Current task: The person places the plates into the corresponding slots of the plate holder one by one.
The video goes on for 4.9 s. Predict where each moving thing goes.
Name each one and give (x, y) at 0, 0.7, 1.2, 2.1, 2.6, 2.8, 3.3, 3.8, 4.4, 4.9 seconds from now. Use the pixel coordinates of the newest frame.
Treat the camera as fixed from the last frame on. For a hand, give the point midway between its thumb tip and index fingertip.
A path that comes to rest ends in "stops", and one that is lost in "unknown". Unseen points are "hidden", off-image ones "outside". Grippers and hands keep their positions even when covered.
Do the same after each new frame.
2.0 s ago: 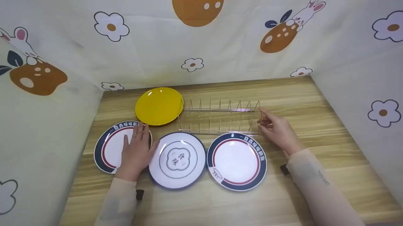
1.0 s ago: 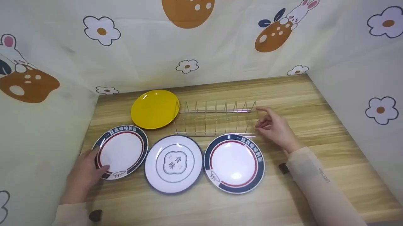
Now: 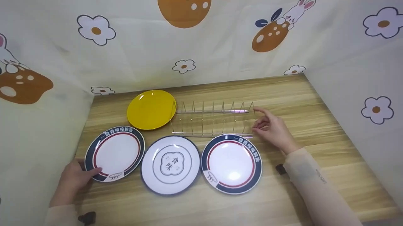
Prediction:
white plate with navy and red rim: (115, 154) (115, 151) (113, 152) (101, 148) (127, 121) (138, 115) (151, 107) (165, 104) (174, 110) (175, 108)
left hand: (89, 166) (84, 159) (83, 156) (74, 154) (100, 126) (114, 120) (133, 111) (153, 108) (168, 107) (168, 103)

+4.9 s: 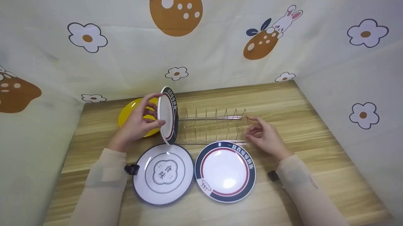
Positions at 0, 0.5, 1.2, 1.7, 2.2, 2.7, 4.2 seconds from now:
yellow plate: (134, 114) (134, 114) (134, 114) (134, 114) (134, 114) (137, 119) (130, 122)
left hand: (161, 110) (162, 107) (154, 108) (125, 118) (109, 126) (116, 130) (113, 122)

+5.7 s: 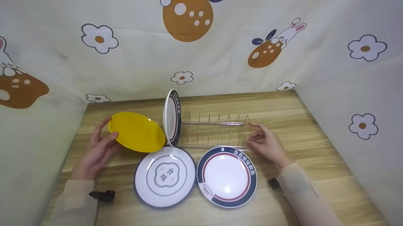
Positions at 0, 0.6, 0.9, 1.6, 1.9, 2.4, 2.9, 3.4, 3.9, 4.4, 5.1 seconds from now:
yellow plate: (137, 132) (128, 130) (125, 128) (127, 122) (140, 125) (161, 123) (173, 123) (178, 122) (187, 126) (187, 121) (187, 116)
left hand: (112, 127) (103, 132) (100, 132) (106, 144) (122, 151) (151, 149) (168, 141) (179, 137) (189, 134) (191, 125) (189, 118)

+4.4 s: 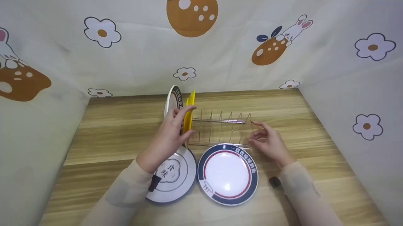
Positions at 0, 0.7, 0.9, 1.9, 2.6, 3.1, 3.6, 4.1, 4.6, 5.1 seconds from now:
yellow plate: (189, 117) (188, 113) (191, 113) (178, 114) stops
left hand: (193, 122) (191, 115) (190, 116) (167, 116) (123, 155) (130, 170) (137, 175) (135, 175) (132, 173) (134, 168)

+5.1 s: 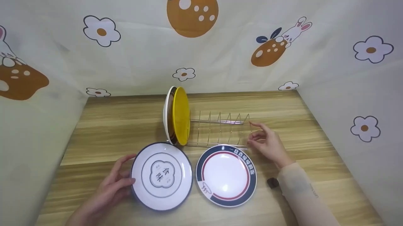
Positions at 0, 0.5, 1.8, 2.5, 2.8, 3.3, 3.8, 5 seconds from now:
white plate with flower emblem: (161, 176) (160, 180) (176, 177) (188, 137) (198, 128) (201, 122) (201, 120) (194, 99)
left hand: (133, 168) (134, 177) (169, 193) (194, 156) (204, 145) (208, 125) (207, 111) (202, 105)

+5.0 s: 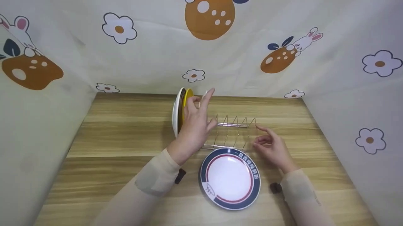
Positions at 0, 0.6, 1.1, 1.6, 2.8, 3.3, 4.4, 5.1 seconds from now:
white plate with flower emblem: (205, 100) (201, 118) stops
white plate with navy and red rim: (230, 179) (230, 179) (230, 179) (230, 179) (229, 179) (227, 182) (226, 188) (228, 175)
left hand: (212, 106) (212, 142) (202, 162) (200, 168) (202, 174) (202, 168) (211, 172) (231, 182)

